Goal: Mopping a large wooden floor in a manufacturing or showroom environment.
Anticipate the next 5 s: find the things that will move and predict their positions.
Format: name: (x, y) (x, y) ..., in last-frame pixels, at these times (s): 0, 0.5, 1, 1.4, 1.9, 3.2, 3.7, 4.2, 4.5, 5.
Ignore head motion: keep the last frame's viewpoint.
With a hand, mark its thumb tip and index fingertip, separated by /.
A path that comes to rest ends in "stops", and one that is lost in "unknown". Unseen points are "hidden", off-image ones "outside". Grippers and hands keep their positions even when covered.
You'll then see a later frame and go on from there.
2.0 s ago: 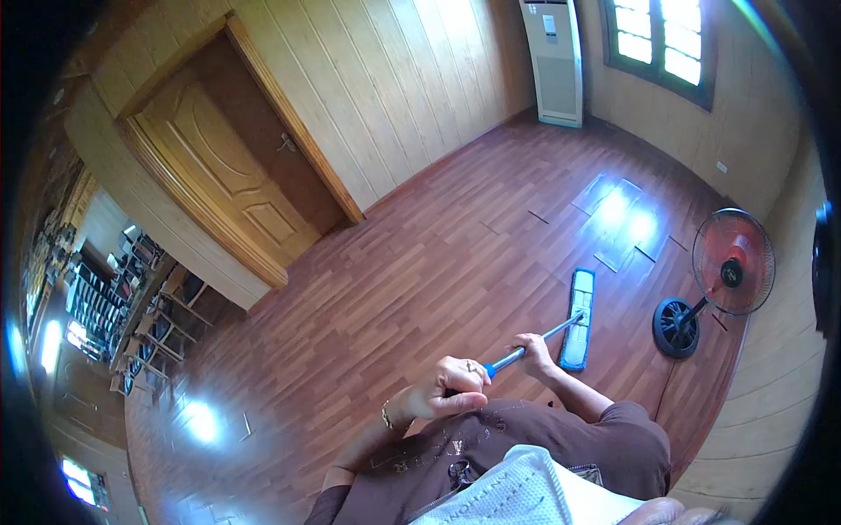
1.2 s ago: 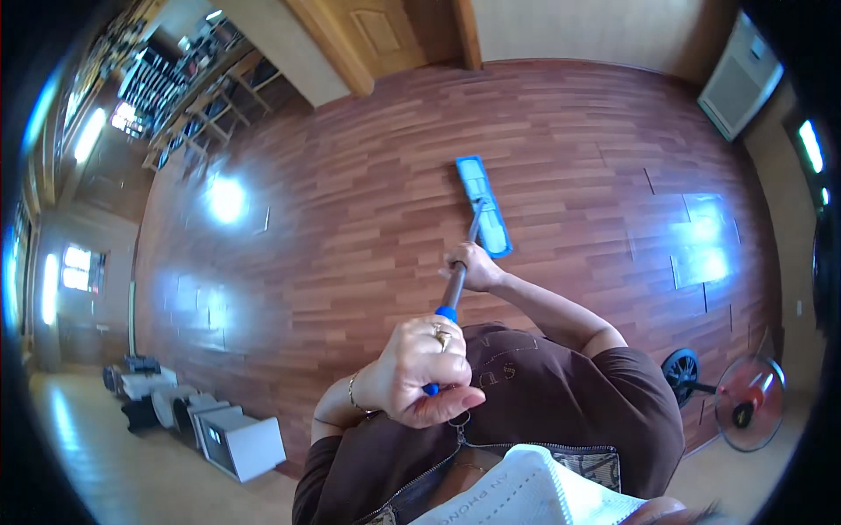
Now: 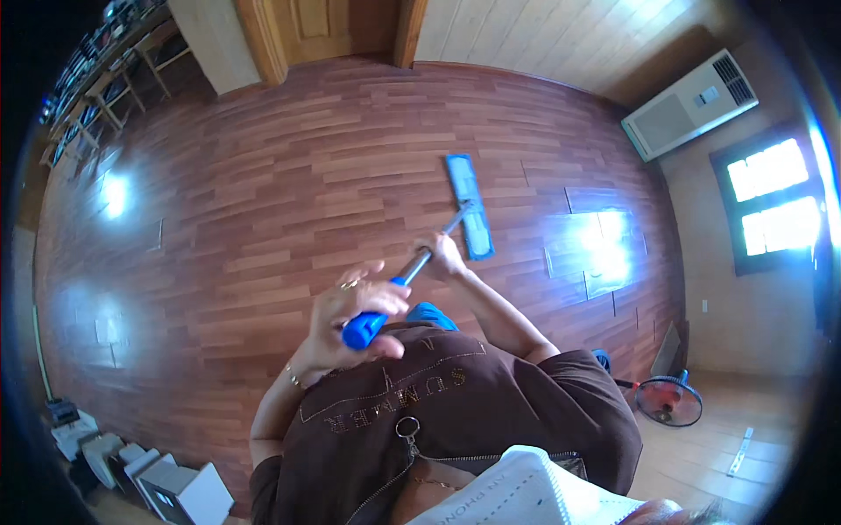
blue flat mop with metal handle: (467, 207) (550, 215) (496, 125) (391, 106) (253, 284) (298, 206) (414, 166) (429, 234) (361, 227) (212, 175)
left hand: (406, 356)/(395, 315) (483, 244)/(481, 234) (477, 197)/(476, 184) (456, 211)/(447, 205) (471, 321)/(441, 326) (435, 289)/(416, 283) (404, 260)/(397, 253) (324, 332)/(318, 331) (254, 343)/(252, 339) (205, 300)/(198, 297)
right hand: (417, 257)/(418, 254) (491, 234)/(498, 238) (452, 175)/(465, 177) (380, 182)/(393, 175) (322, 307)/(328, 295) (322, 256)/(326, 252) (378, 211)/(387, 205) (378, 256)/(381, 243) (330, 264)/(332, 251) (242, 255)/(244, 244)

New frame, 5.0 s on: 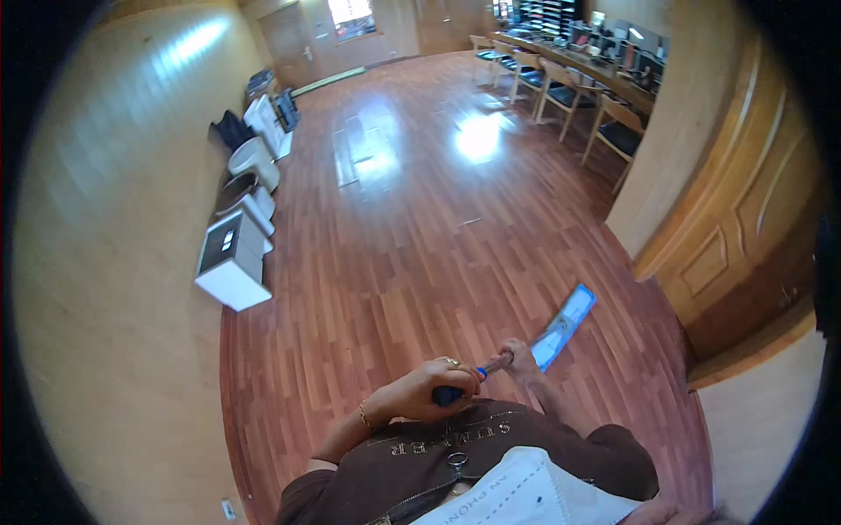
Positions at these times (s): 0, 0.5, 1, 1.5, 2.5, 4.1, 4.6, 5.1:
blue flat mop with metal handle: (561, 328) (438, 281) (332, 370) (334, 423) (546, 498) outside outside outside
left hand: (467, 404)/(469, 398) (420, 403)/(417, 398) (332, 489)/(327, 489) outside outside outside unknown
right hand: (493, 358)/(503, 356) (413, 348)/(414, 344) (340, 432)/(325, 420) (337, 492)/(331, 490) (481, 467)/(483, 466) outside outside unknown

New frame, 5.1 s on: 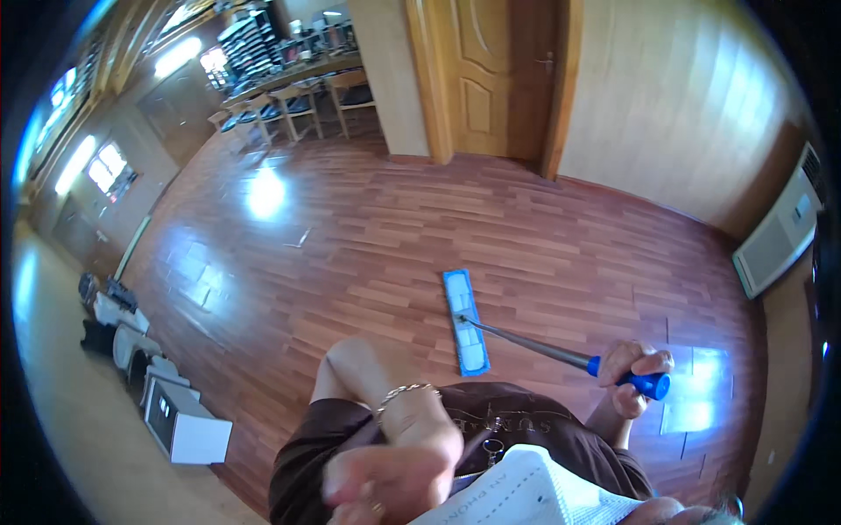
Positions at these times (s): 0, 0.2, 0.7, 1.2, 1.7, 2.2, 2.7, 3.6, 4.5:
blue flat mop with metal handle: (465, 320) (459, 327) (445, 329) (433, 325) (370, 334) (275, 370) (265, 389) (496, 465) (337, 460)
left hand: (287, 481)/outside (374, 427)/(365, 474) (473, 455)/(426, 475) (527, 372)/(524, 363) (470, 356)/(467, 355) (377, 368)/(372, 371) (351, 403)/(342, 406) (503, 516)/(502, 508) outside
right hand: (621, 398)/(636, 368) (630, 393)/(641, 361) (667, 440)/(661, 392) (623, 460)/(621, 433) (522, 445)/(527, 418) (388, 432)/(389, 429) (372, 454)/(374, 455) outside outside

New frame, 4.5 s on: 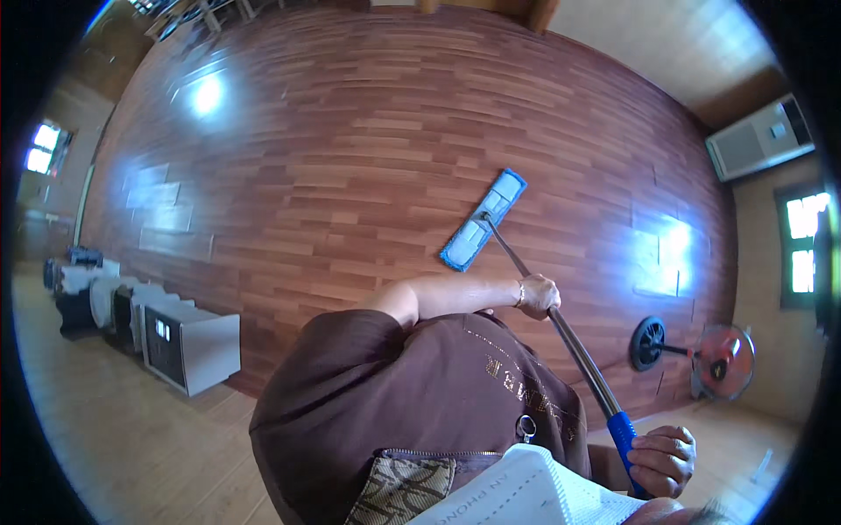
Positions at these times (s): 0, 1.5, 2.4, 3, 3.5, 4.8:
blue flat mop with metal handle: (485, 218) (338, 455) (282, 374) (368, 239) (415, 228) (233, 353)
left hand: (543, 316)/(542, 314) (396, 374)/(394, 384) (353, 330)/(348, 339) (461, 277)/(447, 279) (491, 277)/(487, 273) (318, 320)/(310, 330)
right hand: (623, 479)/(633, 473) (518, 427)/(483, 424) (440, 413)/(440, 408) (564, 475)/(571, 433) (580, 486)/(599, 452) (360, 404)/(361, 393)

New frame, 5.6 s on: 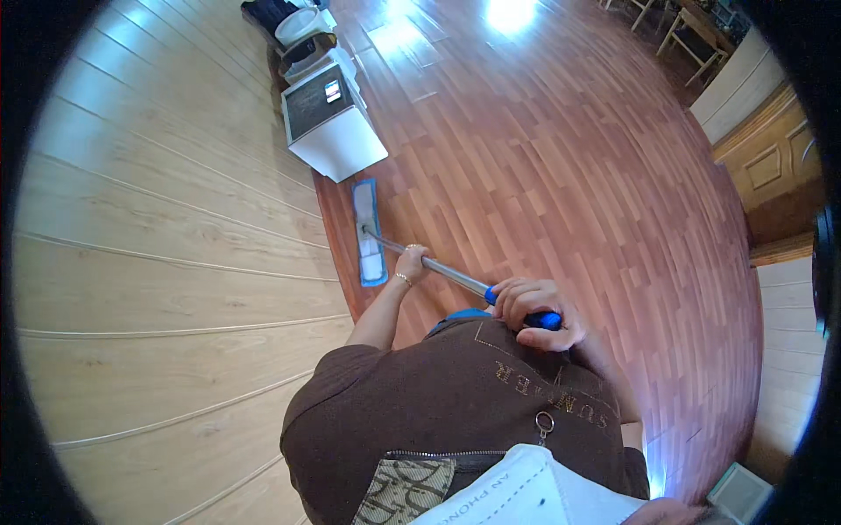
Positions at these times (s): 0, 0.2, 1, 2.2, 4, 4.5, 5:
blue flat mop with metal handle: (368, 231) (362, 254) (520, 249) (632, 302) (636, 384) (581, 214) (562, 159)
left hand: (436, 262)/(427, 261) (438, 273)/(429, 274) (538, 319)/(526, 305) (452, 296)/(467, 247) (575, 393)/(583, 377) (542, 345)/(540, 326) (530, 224)/(530, 187)
right hand: (522, 342)/(522, 331) (532, 346)/(530, 342) (493, 479)/(486, 460) (526, 258)/(526, 255) (590, 353)/(597, 350) (522, 244)/(536, 243) (526, 195)/(531, 196)

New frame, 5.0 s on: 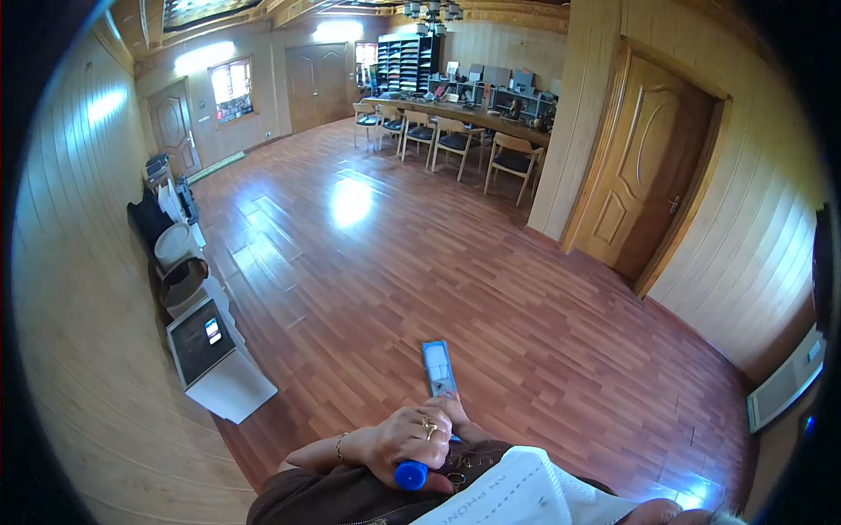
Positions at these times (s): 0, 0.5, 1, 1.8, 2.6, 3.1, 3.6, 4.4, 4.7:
blue flat mop with metal handle: (442, 385) (530, 353) (517, 315) (391, 342) (441, 282) (518, 271) (520, 279) (458, 257) (447, 252)
left hand: (446, 487)/(433, 463) (467, 391)/(461, 382) (473, 364)/(472, 361) (516, 375)/(491, 378) (513, 335)/(501, 329) (491, 284)/(492, 275) (469, 258)/(472, 252) (500, 286)/(497, 280) (490, 326)/(483, 321)
right hand: (420, 415)/(425, 412) (478, 388)/(486, 386) (467, 355)/(475, 355) (393, 421)/(390, 414) (413, 354)/(419, 348) (469, 326)/(475, 324) (472, 321)/(480, 324) (549, 233)/(552, 209) (505, 230)/(520, 233)

